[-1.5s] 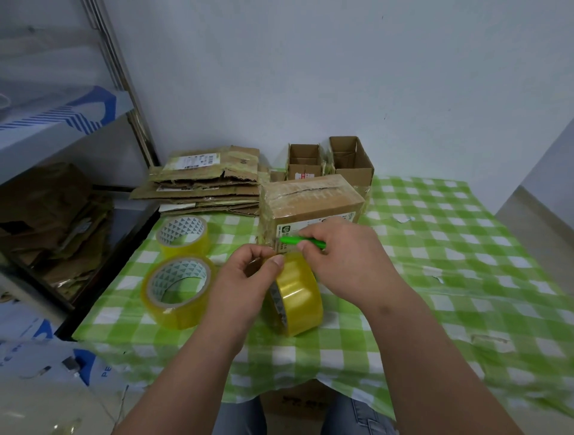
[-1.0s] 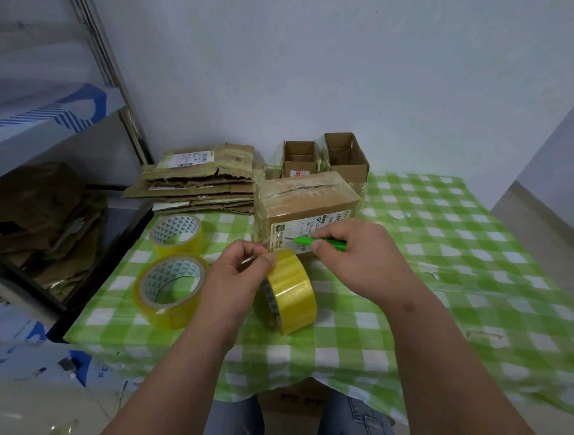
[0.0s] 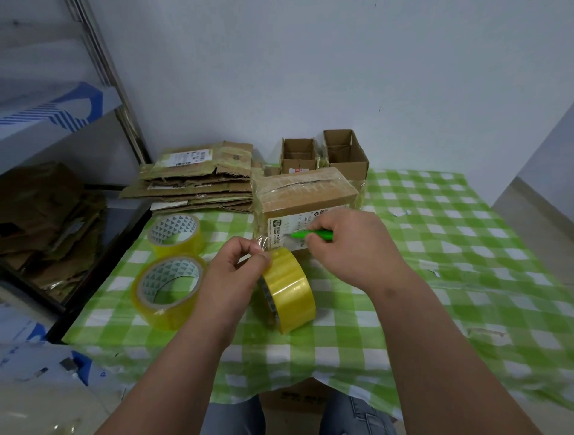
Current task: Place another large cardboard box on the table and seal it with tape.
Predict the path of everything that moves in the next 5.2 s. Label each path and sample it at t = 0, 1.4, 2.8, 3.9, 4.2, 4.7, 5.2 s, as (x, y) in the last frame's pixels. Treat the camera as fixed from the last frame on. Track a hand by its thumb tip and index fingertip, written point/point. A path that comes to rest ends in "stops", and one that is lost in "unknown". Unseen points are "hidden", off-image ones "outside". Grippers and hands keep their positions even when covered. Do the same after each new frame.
yellow packing tape roll: (288, 291) (289, 294) (296, 291) (296, 299) (293, 282) (314, 272) (304, 300)
cardboard box with white shipping label: (304, 207) (304, 207) (309, 226) (322, 222) stops
left hand: (267, 253)/(262, 260) (275, 247)/(242, 203) (284, 239)/(293, 208) (300, 251)/(299, 247) (294, 235)/(294, 244) (305, 239)/(314, 252) (299, 237)/(302, 204)
right hand: (309, 231)/(306, 234) (285, 243)/(285, 249) (313, 239)/(309, 246) (302, 242)/(300, 250) (302, 248)/(321, 224) (298, 261)/(311, 225) (315, 264)/(309, 261)

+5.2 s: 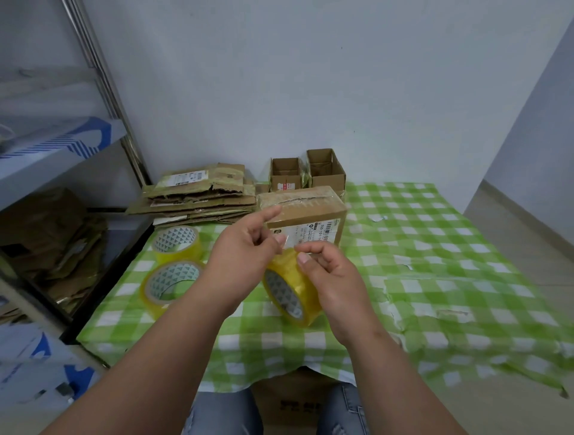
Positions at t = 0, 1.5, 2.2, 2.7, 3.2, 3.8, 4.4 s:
yellow packing tape roll: (291, 289) (300, 292) (306, 299) stops
cardboard box with white shipping label: (301, 221) (301, 221) (299, 224) (297, 205) (282, 214) (289, 209) (287, 208)
left hand: (284, 232)/(284, 204) (257, 239)/(240, 217) (270, 215)/(254, 204) (265, 202)/(267, 188) (239, 189)/(254, 195) (246, 212)/(256, 198) (252, 212)/(250, 188)
right hand: (298, 255)/(293, 251) (303, 258)/(302, 260) (320, 220)/(336, 199) (331, 197)/(342, 177) (345, 203)/(330, 198) (326, 218)/(322, 212) (295, 235)/(320, 200)

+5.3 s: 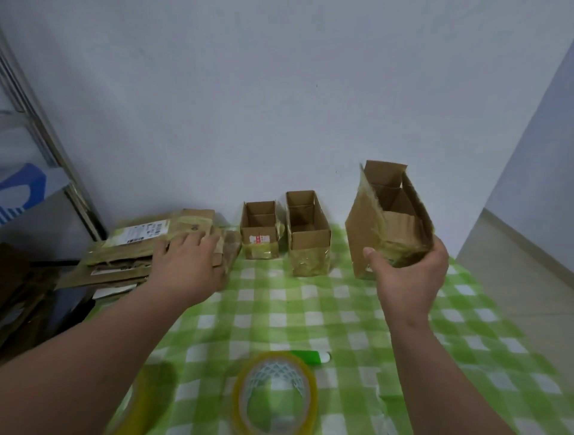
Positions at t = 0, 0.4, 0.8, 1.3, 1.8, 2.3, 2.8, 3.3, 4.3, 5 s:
cardboard box with white shipping label: (390, 224) (352, 225) (346, 225) stops
cardboard box with red logo and printed text: (154, 235) (154, 235) (154, 238) (158, 218) (186, 221) (215, 253) (226, 285) (221, 306) (226, 310) (222, 312)
left hand: (223, 262)/(218, 230) (185, 242)/(195, 221) (200, 259)/(194, 238) (162, 240)/(181, 217) (187, 244)/(226, 221) (145, 239)/(109, 222) (161, 264)/(168, 250) (188, 283)/(199, 270) (195, 279)/(202, 260) (197, 296)/(215, 264)
right hand: (363, 249)/(421, 235) (337, 243)/(387, 222) (345, 253)/(380, 229) (328, 249)/(342, 228) (258, 250)/(257, 207) (286, 261)/(277, 260) (289, 272)/(297, 236) (264, 296)/(262, 281) (275, 276)/(273, 265) (260, 281)/(257, 264)

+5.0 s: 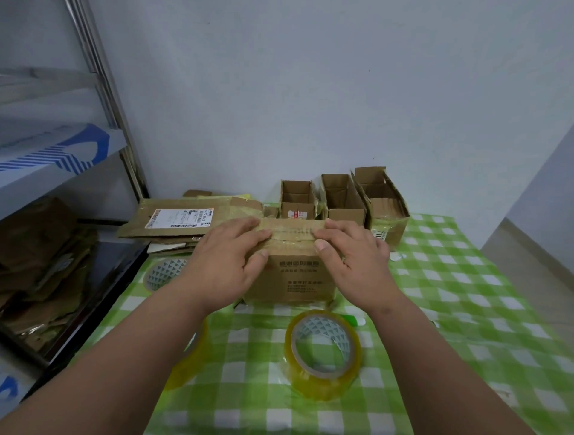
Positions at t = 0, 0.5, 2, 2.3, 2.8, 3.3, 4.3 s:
yellow packing tape roll: (322, 353) (322, 353) (312, 338) (313, 313) (308, 311) (304, 283) (375, 215)
left hand: (266, 248)/(272, 226) (278, 257)/(265, 218) (274, 308)/(268, 266) (260, 292)/(267, 266) (297, 320)/(302, 296) (268, 236)/(270, 248) (221, 165)/(227, 170)
right hand: (321, 241)/(310, 230) (316, 250)/(321, 236) (299, 383)/(310, 365) (300, 358)/(319, 361) (294, 350)/(304, 346) (328, 321)/(330, 310) (407, 189)/(395, 196)

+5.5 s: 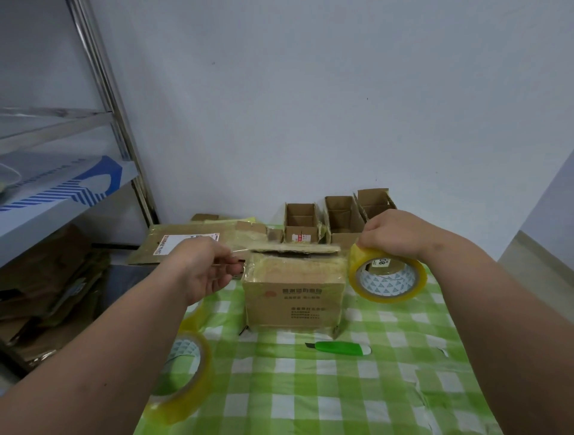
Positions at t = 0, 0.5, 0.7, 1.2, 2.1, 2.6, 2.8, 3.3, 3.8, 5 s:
yellow packing tape roll: (387, 272) (377, 288) (375, 289) (370, 297) (370, 310) (367, 310) (368, 312) (354, 310) (318, 338) (299, 336)
cardboard box with red logo and printed text: (293, 289) (293, 289) (293, 289) (290, 291) (289, 296) (288, 296) (287, 298) (280, 273) (282, 273) (296, 269)
left hand: (228, 255)/(231, 258) (243, 277)/(245, 276) (241, 272)/(246, 272) (263, 251)/(248, 274) (277, 260)/(243, 269) (286, 265)/(245, 267) (277, 265)/(249, 272) (256, 232)/(255, 238) (263, 248)/(250, 225) (281, 281)/(310, 259)
right hand: (360, 242)/(372, 248) (352, 256)/(367, 264) (347, 257)/(355, 267) (344, 248)/(342, 267) (320, 275)/(335, 284) (305, 273)/(339, 287) (336, 281)/(340, 284) (371, 297)/(347, 285) (323, 318)/(310, 307) (315, 339)/(302, 324)

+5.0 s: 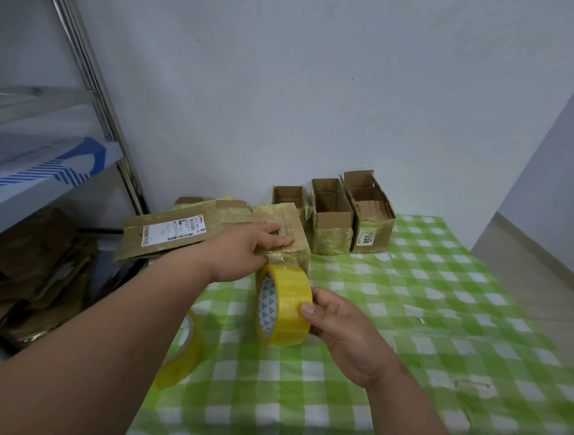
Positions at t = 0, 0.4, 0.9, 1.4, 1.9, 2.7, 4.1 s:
yellow packing tape roll: (283, 305) (284, 315) (293, 342) (291, 329) stops
green utility knife: (323, 319) (323, 319) (323, 319) (323, 319) (323, 319) (321, 321) (298, 279)
left hand: (267, 256)/(295, 234) (259, 255)/(293, 236) (288, 255)/(299, 230) (288, 260)/(300, 231) (277, 257)/(285, 229) (284, 269)/(261, 263) (286, 289)/(279, 284)
right hand: (297, 304)/(286, 293) (296, 342)/(283, 320) (298, 333)/(316, 350) (314, 265)/(320, 265) (290, 255)/(296, 228) (312, 326)/(308, 309) (291, 272)/(292, 273)

